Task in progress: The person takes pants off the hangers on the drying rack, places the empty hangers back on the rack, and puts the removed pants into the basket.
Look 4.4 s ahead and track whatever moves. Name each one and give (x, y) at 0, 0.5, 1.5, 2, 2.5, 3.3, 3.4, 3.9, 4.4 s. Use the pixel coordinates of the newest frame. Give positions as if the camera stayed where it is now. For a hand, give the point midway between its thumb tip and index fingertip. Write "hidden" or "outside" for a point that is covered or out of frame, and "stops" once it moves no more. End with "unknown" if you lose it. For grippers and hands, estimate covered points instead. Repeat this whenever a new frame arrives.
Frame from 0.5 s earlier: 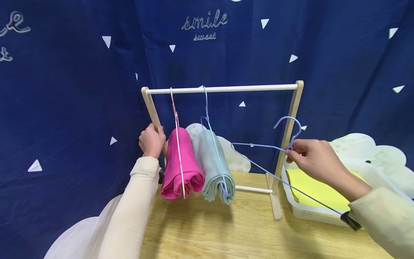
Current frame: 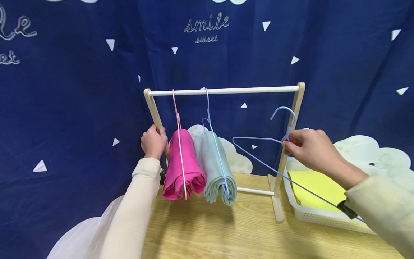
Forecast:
blue wire hanger: (288, 158) (287, 145) (287, 128) (280, 128) (280, 129) (280, 135) (281, 135) (285, 137) (289, 137)
right hand: (286, 147) (284, 133) (284, 114) (278, 114) (278, 115) (279, 124) (279, 124) (286, 124) (290, 126)

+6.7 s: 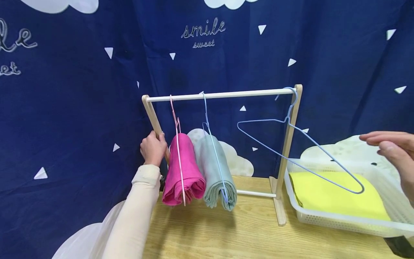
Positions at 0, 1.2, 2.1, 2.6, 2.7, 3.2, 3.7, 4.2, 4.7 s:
left hand: (163, 136) (160, 135) (195, 132) (216, 134) (217, 135) (219, 134) (218, 133) (214, 134) (212, 133)

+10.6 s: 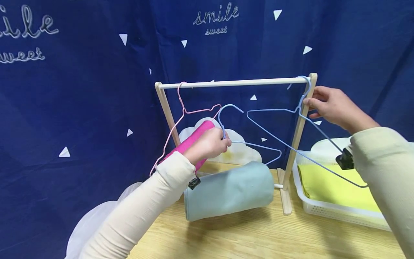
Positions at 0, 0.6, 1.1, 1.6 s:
blue wire hanger: (228, 156) (239, 158) (244, 163) (247, 168)
left hand: (231, 145) (238, 150) (243, 154) (248, 156)

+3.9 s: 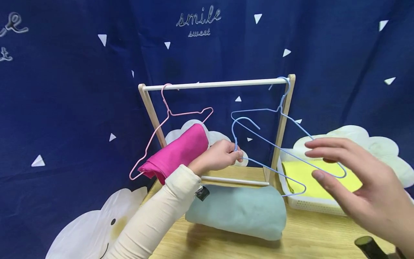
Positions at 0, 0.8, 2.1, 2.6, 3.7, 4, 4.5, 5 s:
folded pale blue pants: (237, 210) (237, 210) (237, 210) (249, 202) (241, 202) (242, 201) (241, 202) (242, 206)
right hand: (322, 166) (293, 196) (289, 203) (278, 201) (263, 196) stops

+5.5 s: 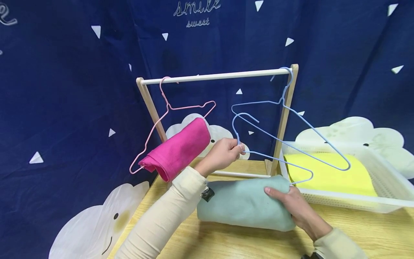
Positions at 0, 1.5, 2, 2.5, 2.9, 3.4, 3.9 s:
folded pale blue pants: (246, 204) (246, 203) (248, 201) (250, 200) (252, 198) (252, 197) (254, 203)
right hand: (268, 190) (269, 188) (270, 187) (272, 187) stops

